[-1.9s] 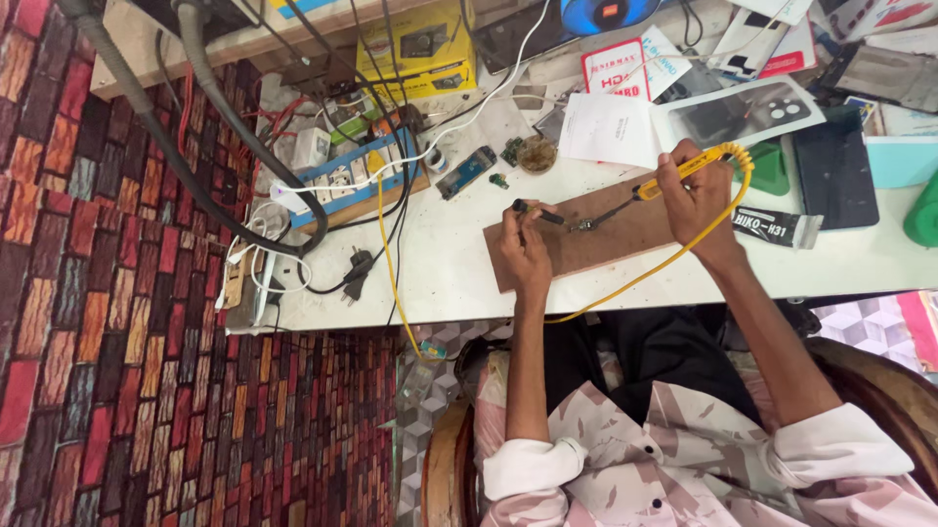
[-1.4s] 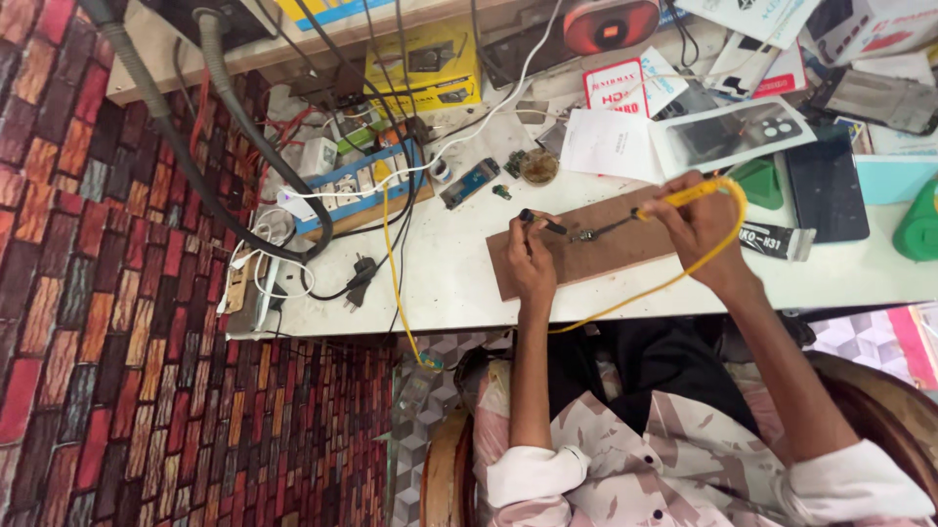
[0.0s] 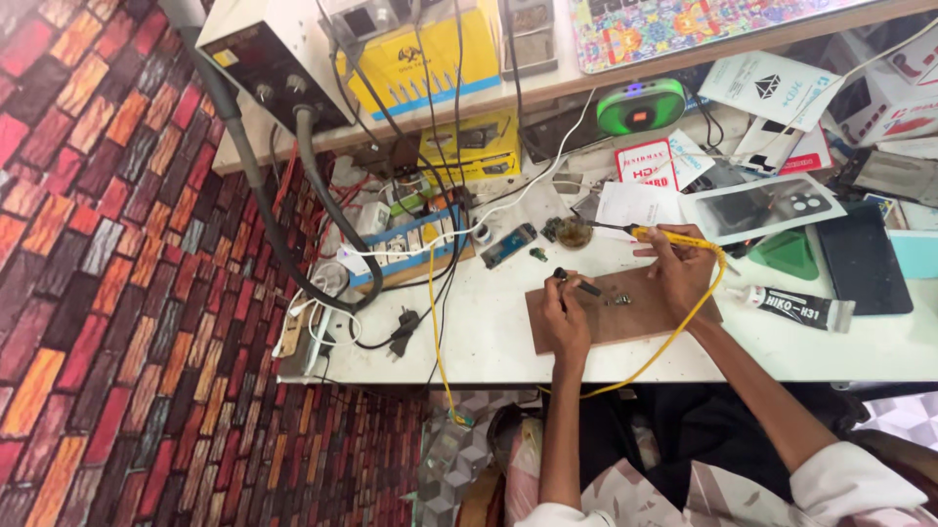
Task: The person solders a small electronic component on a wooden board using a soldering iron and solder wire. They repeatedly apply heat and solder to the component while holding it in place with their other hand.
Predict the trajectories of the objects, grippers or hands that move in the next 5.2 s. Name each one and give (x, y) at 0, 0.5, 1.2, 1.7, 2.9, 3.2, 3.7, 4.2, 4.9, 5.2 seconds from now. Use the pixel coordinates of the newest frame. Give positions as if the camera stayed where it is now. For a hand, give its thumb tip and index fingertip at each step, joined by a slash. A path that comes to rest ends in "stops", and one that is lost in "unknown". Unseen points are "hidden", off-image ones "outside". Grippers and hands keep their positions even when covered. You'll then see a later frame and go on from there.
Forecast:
yellow soldering iron: (660, 236) (648, 244) (648, 239) (683, 236) (727, 288) (727, 284) (724, 279) (704, 288) (722, 277) (715, 281)
right hand: (653, 231)/(656, 229) (635, 241)/(640, 241) (640, 238)/(643, 235) (688, 235)/(679, 225) (747, 270)/(735, 293) (748, 266)/(735, 289) (748, 260)/(733, 281) (712, 267)/(704, 292) (748, 258)/(729, 279) (743, 257)/(721, 276)

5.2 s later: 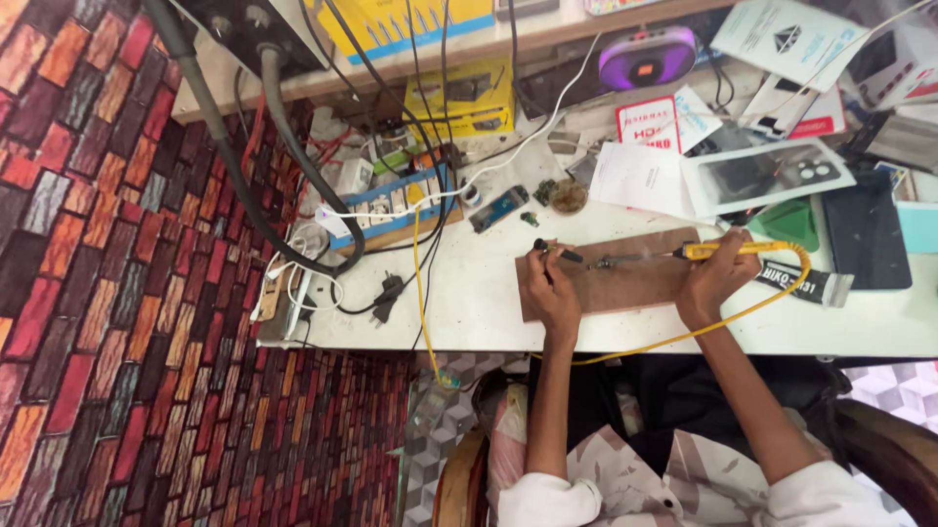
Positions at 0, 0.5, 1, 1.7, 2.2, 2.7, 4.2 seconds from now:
right hand: (740, 226)/(715, 245) (730, 230)/(707, 251) (724, 226)/(707, 252) (750, 225)/(728, 238) (747, 223)/(728, 238) (744, 224)/(724, 237) (763, 230)/(736, 252)

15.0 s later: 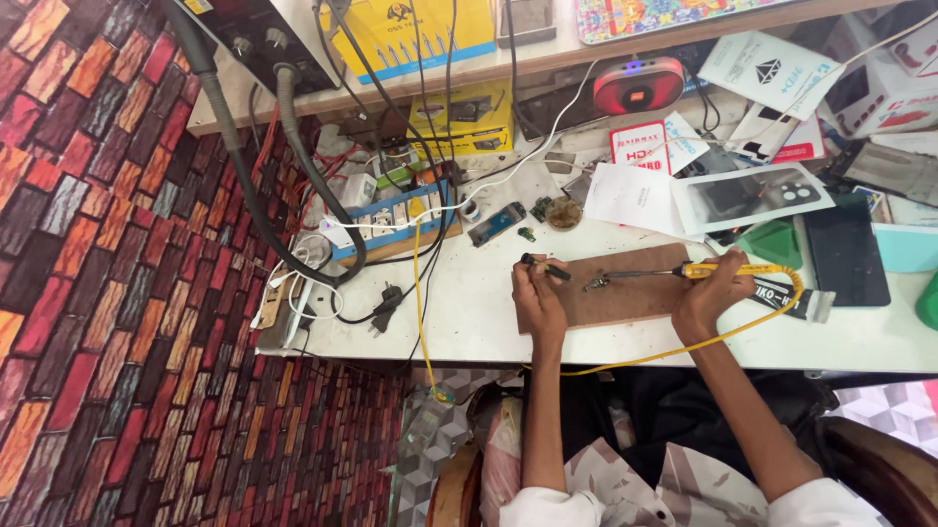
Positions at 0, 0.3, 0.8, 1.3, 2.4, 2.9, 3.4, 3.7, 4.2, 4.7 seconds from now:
right hand: (741, 246)/(717, 263) (740, 249)/(716, 268) (738, 249)/(714, 269) (734, 248)/(711, 267) (738, 246)/(717, 266) (733, 250)/(713, 265) (725, 252)/(701, 274) stops

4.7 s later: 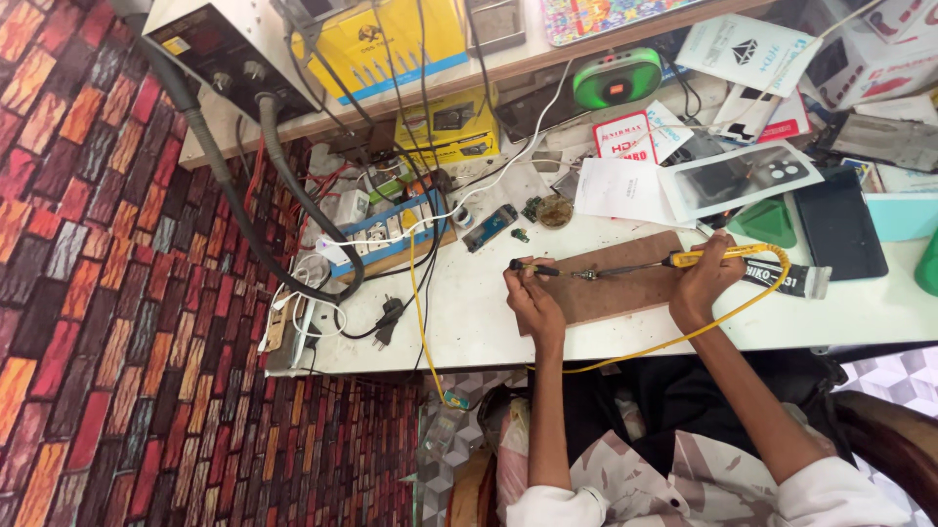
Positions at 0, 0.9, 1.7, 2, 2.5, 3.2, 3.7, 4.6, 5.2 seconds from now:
yellow soldering iron: (695, 258) (695, 256) (700, 255) (703, 254) (712, 246) (703, 246) (698, 252) stops
black hand tool: (535, 266) (543, 264) (550, 266) (555, 266) (558, 262) (555, 261) (550, 264) stops
left hand: (525, 268)/(535, 262) (534, 263)/(543, 256) (543, 268)/(549, 260) (547, 272)/(554, 261) (550, 264)/(555, 259) (546, 264)/(554, 260) (542, 266)/(548, 262) stops
right hand: (722, 230)/(700, 252) (725, 226)/(703, 251) (727, 227)/(706, 250) (730, 223)/(713, 244) (745, 214)/(726, 236) (730, 213)/(717, 235) (724, 222)/(707, 249) (724, 233)/(704, 252) (732, 229)/(707, 250)

